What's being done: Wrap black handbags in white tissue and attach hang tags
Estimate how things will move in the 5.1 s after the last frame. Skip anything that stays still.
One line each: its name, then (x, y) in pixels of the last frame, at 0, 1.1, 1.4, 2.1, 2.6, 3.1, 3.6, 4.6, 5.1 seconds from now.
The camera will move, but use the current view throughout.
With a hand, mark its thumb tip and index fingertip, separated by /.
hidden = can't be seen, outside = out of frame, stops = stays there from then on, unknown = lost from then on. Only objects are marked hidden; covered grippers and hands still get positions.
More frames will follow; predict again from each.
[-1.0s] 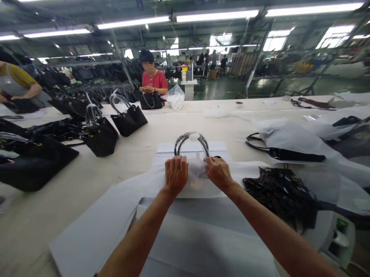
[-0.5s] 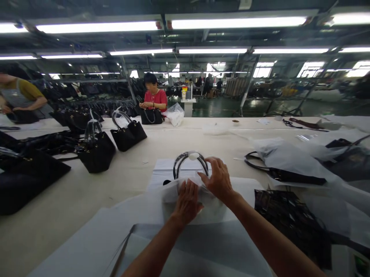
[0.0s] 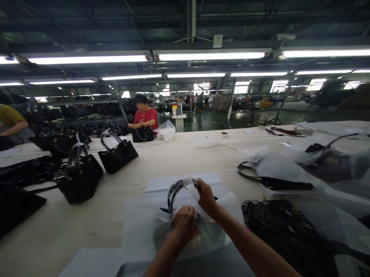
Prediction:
black handbag with gold emblem: (188, 227) hidden hidden hidden outside outside outside outside outside
white tissue sheet: (188, 235) (188, 197) (188, 192) (190, 191) (197, 273) outside outside outside outside
right hand: (192, 188)/(194, 190) (208, 207)/(205, 203) (203, 208)/(199, 193) (194, 201)/(197, 199) (198, 227)/(196, 227) outside/(214, 270) outside outside outside

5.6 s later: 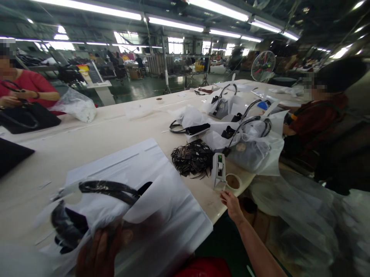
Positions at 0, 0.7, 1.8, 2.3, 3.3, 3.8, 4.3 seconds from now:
black handbag with gold emblem: (107, 223) (121, 222) (120, 219) (115, 202) stops
white tissue sheet: (121, 219) (122, 215) (123, 212) (116, 198) stops
piece of clear tape: (222, 192) (119, 253) (126, 227) hidden hidden hidden hidden
left hand: (109, 250)/(120, 234) (107, 255)/(118, 233) (105, 256)/(114, 233) (86, 202)/(74, 174) (74, 200)/(39, 180) unknown
right hand: (222, 191)/(220, 193) (117, 257)/(126, 256) (125, 227)/(133, 238) (139, 251)/(140, 252) (190, 175)/(188, 176) unknown

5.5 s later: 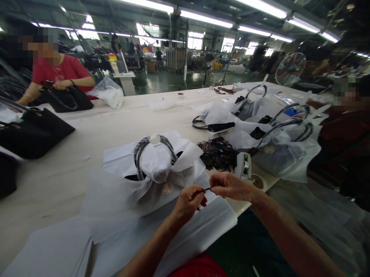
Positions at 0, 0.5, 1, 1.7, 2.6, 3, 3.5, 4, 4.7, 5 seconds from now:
black handbag with gold emblem: (159, 181) (159, 181) (159, 181) (155, 182) (155, 173) (153, 177) (152, 179) stops
white tissue sheet: (157, 177) (157, 177) (157, 177) (165, 173) (158, 170) stops
black hang tag with cord: (201, 195) (190, 199) (177, 197) (154, 182) (144, 174) (145, 175) (144, 177) (143, 182) (161, 208) (161, 204)
left hand: (205, 194)/(206, 195) (192, 196)/(196, 199) (176, 195)/(180, 199) (152, 214)/(159, 199) (141, 175)/(144, 177) (142, 179)/(145, 180) (140, 179)/(145, 179) (128, 179)/(134, 178) (132, 199)/(136, 205) (137, 210)/(136, 216)
right hand: (212, 191)/(214, 190) (195, 194)/(199, 193) (175, 207)/(173, 193) (151, 180)/(152, 187) (148, 174)/(147, 179) (149, 175)/(147, 180) (148, 176)/(145, 182) (148, 181)/(149, 183) (148, 195)/(153, 189) (151, 207)/(156, 198)

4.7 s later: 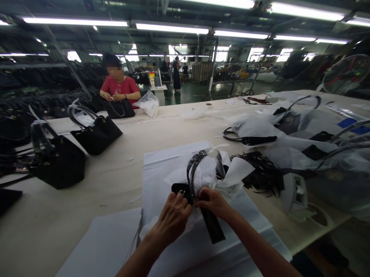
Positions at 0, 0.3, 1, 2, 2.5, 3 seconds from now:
black hang tag with cord: (212, 225) (212, 220) (200, 213) (195, 202) (181, 235) (201, 234)
left hand: (184, 208)/(187, 215) (188, 220)/(188, 227) (194, 239)/(188, 237) (192, 221)/(193, 213) (171, 262)/(176, 257) (210, 260)/(216, 252)
right hand: (196, 206)/(201, 201) (203, 220)/(205, 211) (197, 212)/(198, 206) (193, 224)/(189, 220) (201, 207)/(200, 204) (199, 214)/(201, 219)

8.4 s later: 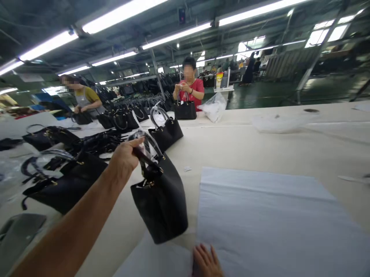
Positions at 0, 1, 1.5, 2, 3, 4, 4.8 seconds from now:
black handbag with gold emblem: (161, 199) outside outside outside outside outside outside
white tissue sheet: (272, 223) (272, 223) (272, 223) (272, 223) outside outside outside
right hand: (192, 276)/(191, 252) outside unknown

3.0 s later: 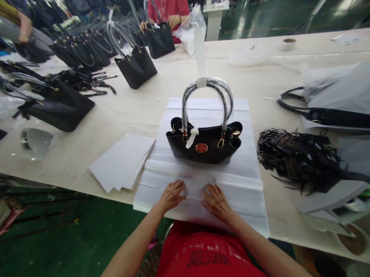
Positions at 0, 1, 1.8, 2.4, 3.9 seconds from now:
black handbag with gold emblem: (203, 144) (203, 144) (201, 134) (203, 151) hidden
white tissue sheet: (202, 173) (204, 181) (201, 140) (207, 155) (204, 121)
left hand: (183, 196)/(185, 186) (178, 145)/(178, 149) (198, 137)/(199, 142) (197, 154)/(203, 159) unknown
right hand: (203, 200)/(202, 192) (214, 147)/(216, 151) (201, 94)/(207, 89) (202, 140)/(203, 143) (221, 115)/(221, 107)

